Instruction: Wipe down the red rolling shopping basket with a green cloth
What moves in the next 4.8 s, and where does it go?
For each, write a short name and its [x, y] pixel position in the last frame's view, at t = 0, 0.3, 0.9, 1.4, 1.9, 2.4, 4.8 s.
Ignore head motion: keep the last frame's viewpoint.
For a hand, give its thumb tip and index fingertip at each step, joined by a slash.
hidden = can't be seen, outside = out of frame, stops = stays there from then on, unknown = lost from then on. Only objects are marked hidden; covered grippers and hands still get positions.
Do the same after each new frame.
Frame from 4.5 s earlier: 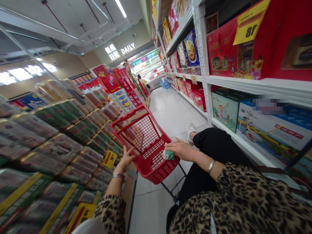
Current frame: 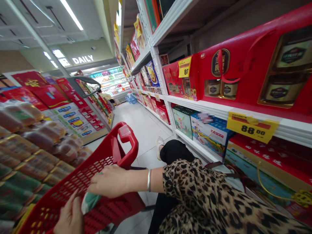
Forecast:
red rolling shopping basket: [88, 189] [82, 193] [104, 176] [111, 171] [113, 172] [115, 174] [119, 173]
green cloth: [91, 200] [96, 203] [111, 170] [118, 159] [133, 134] [128, 152] [137, 129]
left hand: [73, 205]/[78, 191] [76, 202]/[85, 191] [69, 193]/[71, 185] [96, 162]/[99, 156] [107, 154]/[112, 149] [104, 159]/[110, 152] [96, 167]/[101, 162]
right hand: [90, 193]/[88, 195] [89, 200]/[93, 199] [102, 186]/[98, 177] [114, 169]/[109, 167] [126, 139]/[122, 139] [124, 159]/[118, 158] [129, 133]/[133, 137]

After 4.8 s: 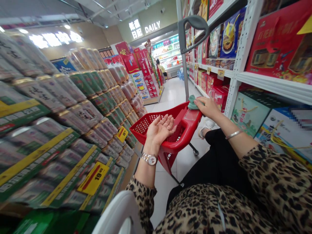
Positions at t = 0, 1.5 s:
red rolling shopping basket: [167, 133] [156, 139]
green cloth: [193, 103] [179, 111]
left hand: [154, 120]/[159, 119] [123, 150]/[133, 150]
right hand: [184, 103]/[185, 109] [172, 111]/[171, 110]

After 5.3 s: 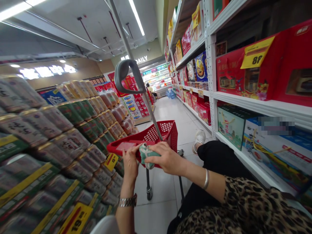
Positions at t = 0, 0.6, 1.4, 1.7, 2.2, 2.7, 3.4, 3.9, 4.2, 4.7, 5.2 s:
red rolling shopping basket: [149, 144] [149, 149] [152, 150] [151, 152] [156, 150] [156, 149] [152, 151] [154, 151] [153, 151] [150, 150] [152, 148]
green cloth: [148, 155] [134, 87] [144, 149] [157, 145] [161, 146] [161, 146] [170, 144] [143, 161] [163, 153] [185, 140] [149, 152]
left hand: [124, 152]/[136, 150] [147, 154]/[149, 158] [124, 163]/[132, 163] [120, 166]/[129, 165] [131, 154]/[126, 148] [124, 149]/[120, 157] [115, 153]/[113, 163] [119, 159]/[116, 170] [118, 158]/[115, 168] [113, 153]/[111, 163] [117, 154]/[115, 164]
right hand: [147, 162]/[138, 163] [138, 96]/[115, 79] [145, 152]/[135, 148] [158, 147]/[149, 143] [160, 149]/[152, 144] [162, 148]/[153, 144] [168, 148]/[161, 142] [145, 163]/[135, 159] [166, 156]/[155, 151] [185, 144]/[177, 138] [151, 157]/[140, 151]

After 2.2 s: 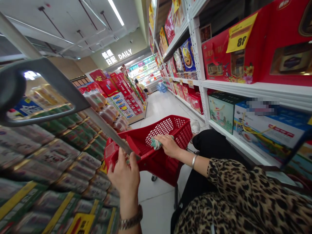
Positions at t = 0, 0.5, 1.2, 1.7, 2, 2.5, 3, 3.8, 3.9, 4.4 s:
red rolling shopping basket: [151, 148] [152, 147] [148, 149] [150, 149] [149, 149] [146, 149] [147, 147] [150, 148] [150, 149] [141, 148]
green cloth: [156, 143] [156, 142] [165, 139] [139, 161] [159, 149] [179, 133] [144, 150] [166, 145] [170, 142] [169, 144]
left hand: [125, 157]/[119, 151] [118, 152]/[115, 161] [109, 158]/[107, 169] [114, 163]/[112, 175] [112, 162]/[110, 173] [107, 159]/[106, 169] [111, 158]/[110, 169] [112, 159]/[109, 171] [109, 160]/[106, 171] [95, 159]/[97, 163]
right hand: [156, 146]/[146, 142] [157, 144]/[147, 142] [163, 144]/[156, 139] [141, 163]/[130, 160] [162, 152]/[150, 149] [180, 137]/[171, 132] [148, 156]/[135, 151] [168, 147]/[157, 144] [172, 145]/[161, 141] [171, 147]/[161, 142]

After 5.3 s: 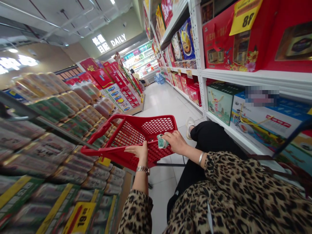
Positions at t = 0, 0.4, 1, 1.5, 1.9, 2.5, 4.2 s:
red rolling shopping basket: [136, 139] [138, 136] [143, 133] [150, 128] [151, 127] [155, 126] [156, 132]
green cloth: [162, 141] [160, 153] [169, 143] [158, 155] [166, 149] [161, 155] [155, 162]
left hand: [139, 143]/[120, 149] [130, 147]/[114, 145] [140, 148]/[131, 145] [138, 147]/[133, 143] [138, 147]/[135, 141] [139, 146]/[136, 140] [135, 166]/[125, 161]
right hand: [163, 145]/[155, 140] [160, 152]/[151, 151] [165, 142]/[159, 142] [156, 154]/[147, 155] [163, 148]/[155, 148] [160, 156]/[151, 158] [151, 164]/[145, 166]

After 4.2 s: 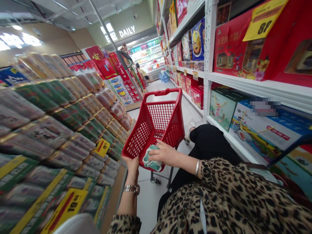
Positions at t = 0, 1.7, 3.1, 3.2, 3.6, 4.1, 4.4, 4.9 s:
red rolling shopping basket: [156, 130] hidden [152, 137] [152, 137] [153, 134] [151, 134] [150, 135] [146, 137]
green cloth: [152, 159] [158, 142] [177, 109] [174, 114] [139, 159] [153, 142] [163, 127] [156, 135]
right hand: [147, 161]/[142, 162] [154, 149]/[149, 144] [173, 116]/[167, 111] [170, 120]/[165, 116] [137, 164]/[132, 159] [151, 145]/[144, 140] [160, 128]/[157, 128] [154, 137]/[151, 135]

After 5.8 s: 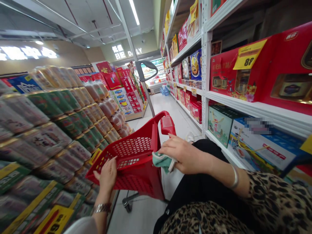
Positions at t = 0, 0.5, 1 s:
red rolling shopping basket: [134, 159] [133, 151] [137, 152]
green cloth: [163, 161] [150, 173] [153, 150]
left hand: [109, 161]/[114, 160] [118, 177]/[124, 158] [100, 174]/[123, 164]
right hand: [162, 163]/[151, 158] [152, 173]/[136, 167] [154, 155]/[143, 153]

